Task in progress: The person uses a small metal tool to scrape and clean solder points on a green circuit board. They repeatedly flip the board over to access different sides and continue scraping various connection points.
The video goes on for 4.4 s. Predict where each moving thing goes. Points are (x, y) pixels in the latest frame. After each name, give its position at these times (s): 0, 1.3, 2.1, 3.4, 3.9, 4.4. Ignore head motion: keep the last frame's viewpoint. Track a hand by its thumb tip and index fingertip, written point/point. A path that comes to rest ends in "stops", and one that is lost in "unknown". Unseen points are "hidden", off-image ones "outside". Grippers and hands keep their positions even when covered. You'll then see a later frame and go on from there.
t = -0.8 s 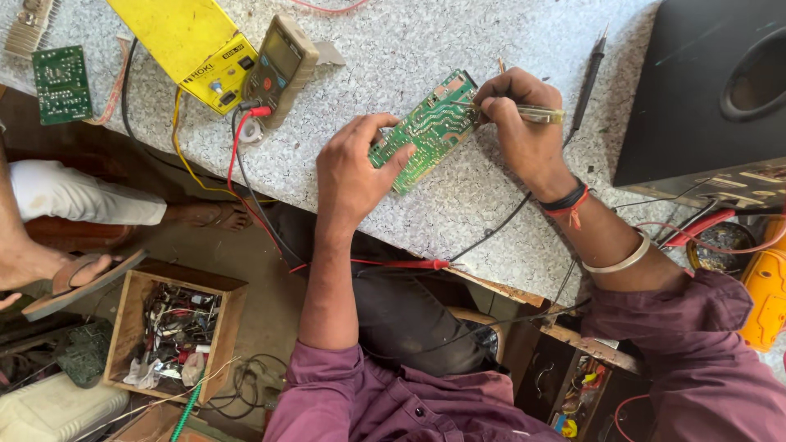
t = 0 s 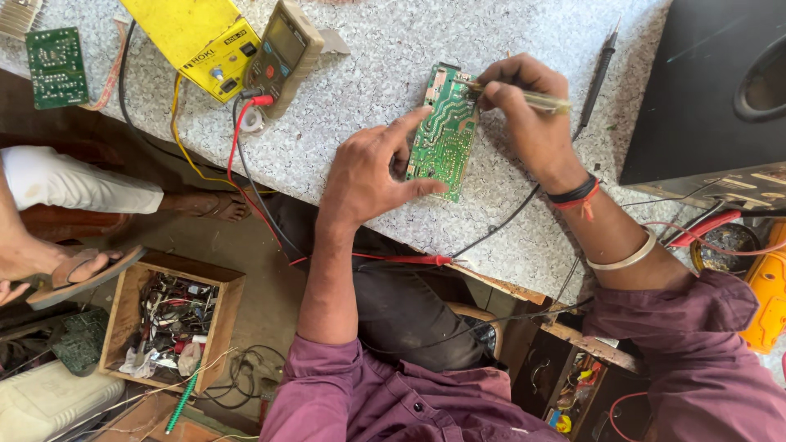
green circuit board with white traces: (445, 133) (445, 129) (427, 118) (424, 115) stops
small metal scraping tool with translucent handle: (522, 97) (513, 100) (513, 98) (487, 121) (485, 126) (481, 133)
left hand: (449, 192)/(426, 107) (437, 158)/(424, 103) (419, 141)/(403, 102) (437, 159)/(404, 94) stops
right hand: (498, 85)/(486, 84) (485, 92)/(473, 90) (490, 94)/(477, 97) (460, 120)/(454, 112) (456, 121)/(452, 113) (455, 129)/(448, 120)

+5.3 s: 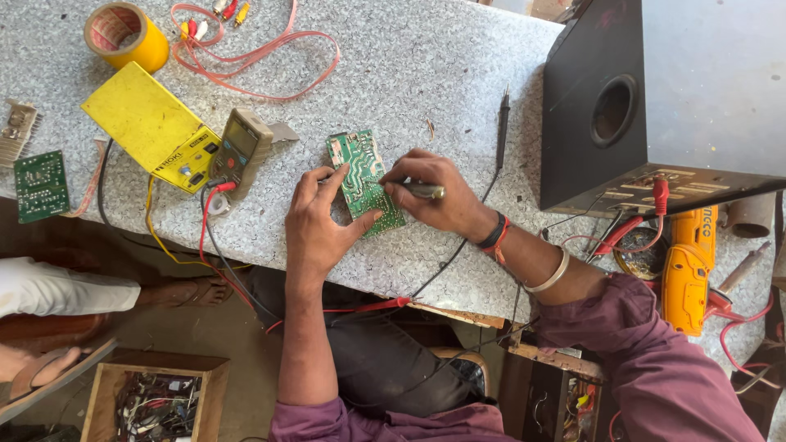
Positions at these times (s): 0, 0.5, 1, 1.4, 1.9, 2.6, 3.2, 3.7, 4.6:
small metal scraping tool with translucent handle: (410, 188) (408, 188) (406, 190) (404, 189) (413, 185) (407, 195) (410, 202) stops
left hand: (383, 215)/(344, 167) (379, 216)/(343, 167) (379, 216)/(342, 167) (378, 216)/(341, 168) (379, 215)/(348, 171) (362, 207)/(356, 189) (367, 216)/(364, 201) stops
right hand: (391, 190)/(387, 183) (390, 191)/(386, 183) (388, 193)/(383, 185) (386, 196)/(381, 186) (384, 186)/(374, 167) (395, 201)/(366, 187) (375, 222)/(368, 210) (377, 222)/(370, 208) (376, 223)/(376, 210)

